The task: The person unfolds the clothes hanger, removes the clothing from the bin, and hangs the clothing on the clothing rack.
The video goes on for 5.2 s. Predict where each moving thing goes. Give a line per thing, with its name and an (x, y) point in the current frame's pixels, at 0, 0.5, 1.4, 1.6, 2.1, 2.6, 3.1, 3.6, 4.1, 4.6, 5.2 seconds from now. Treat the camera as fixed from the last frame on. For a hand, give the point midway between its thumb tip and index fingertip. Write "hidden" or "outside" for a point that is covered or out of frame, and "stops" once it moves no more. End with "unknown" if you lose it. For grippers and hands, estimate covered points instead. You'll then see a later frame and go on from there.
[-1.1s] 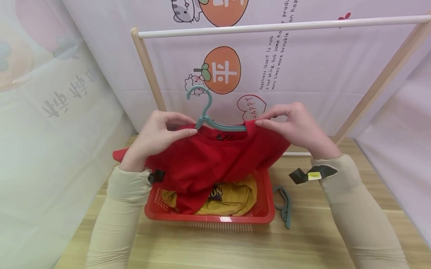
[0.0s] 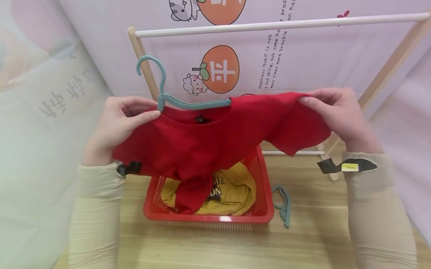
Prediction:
red T-shirt: (201, 143) (209, 156) (210, 153) (212, 148) (215, 148) (215, 143) (217, 147) (221, 150) (223, 152) (224, 150) (235, 139)
teal folding hanger: (163, 97) (188, 107) (198, 103) (206, 98) (213, 93) (212, 87) (217, 90) (225, 95) (227, 96) (227, 94) (244, 67)
left hand: (163, 110) (183, 117) (189, 114) (178, 112) (175, 121) (172, 116) (175, 116) (184, 119) (185, 121) (186, 119) (165, 100)
right hand: (301, 101) (269, 118) (264, 122) (272, 117) (278, 109) (284, 94) (275, 105) (272, 107) (286, 117) (280, 111) (312, 99)

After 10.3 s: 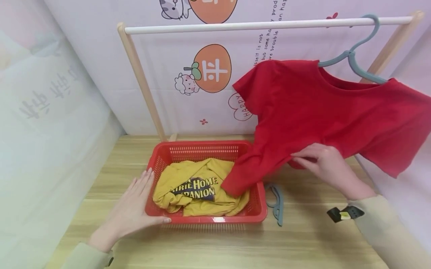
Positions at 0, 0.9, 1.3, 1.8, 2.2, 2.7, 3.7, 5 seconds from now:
red T-shirt: (323, 116) (338, 120) (342, 119) (341, 119) stops
teal folding hanger: (276, 202) (276, 202) (276, 202) (276, 202) (276, 202) (276, 202) (282, 199) (276, 146)
right hand: (298, 160) (348, 167) (304, 176) unknown

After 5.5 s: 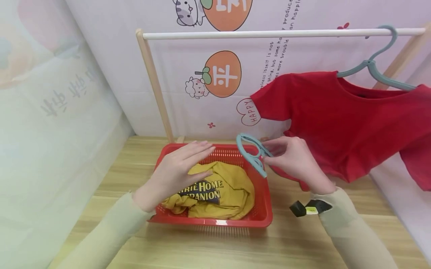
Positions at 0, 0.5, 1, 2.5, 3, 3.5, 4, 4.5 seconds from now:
teal folding hanger: (253, 151) (238, 151) (238, 141) (225, 118) (226, 119) (230, 122) (215, 116) (219, 119)
left hand: (216, 163) (234, 156) (225, 143) (215, 128) (214, 128) (215, 128) (203, 126) (206, 127)
right hand: (266, 152) (251, 151) (252, 141) (265, 124) (260, 130) (259, 134) (276, 122) (285, 115)

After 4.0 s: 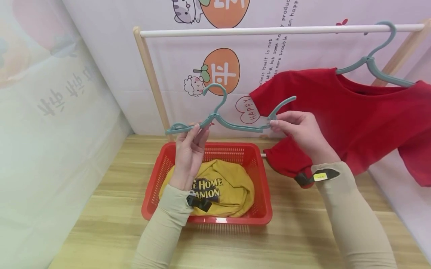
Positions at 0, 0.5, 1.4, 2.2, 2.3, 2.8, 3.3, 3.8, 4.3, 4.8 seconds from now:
teal folding hanger: (214, 114) (218, 117) (206, 107) (210, 110) (210, 110) (217, 111) (217, 117) (224, 111) (224, 114) (227, 111)
left hand: (202, 125) (205, 126) (194, 120) (197, 121) (198, 122) (191, 124) (191, 130) (180, 121) (173, 113) (172, 109)
right hand: (275, 120) (284, 112) (294, 119) (271, 128) (271, 129) (278, 129) (279, 133) (285, 129) stops

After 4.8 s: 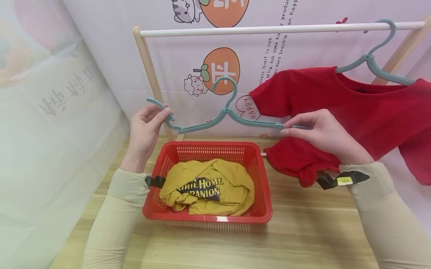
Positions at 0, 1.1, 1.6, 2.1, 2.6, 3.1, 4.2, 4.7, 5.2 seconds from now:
teal folding hanger: (227, 110) (241, 94) (246, 99) (259, 110) (263, 111) (273, 112) (273, 117) (271, 119) (271, 120)
left hand: (172, 108) (166, 117) (170, 121) (185, 125) (189, 124) (185, 129) (195, 158) (195, 165) (192, 165)
right hand: (287, 130) (296, 123) (289, 118) (265, 106) (267, 107) (276, 107) (276, 111) (274, 114) (274, 116)

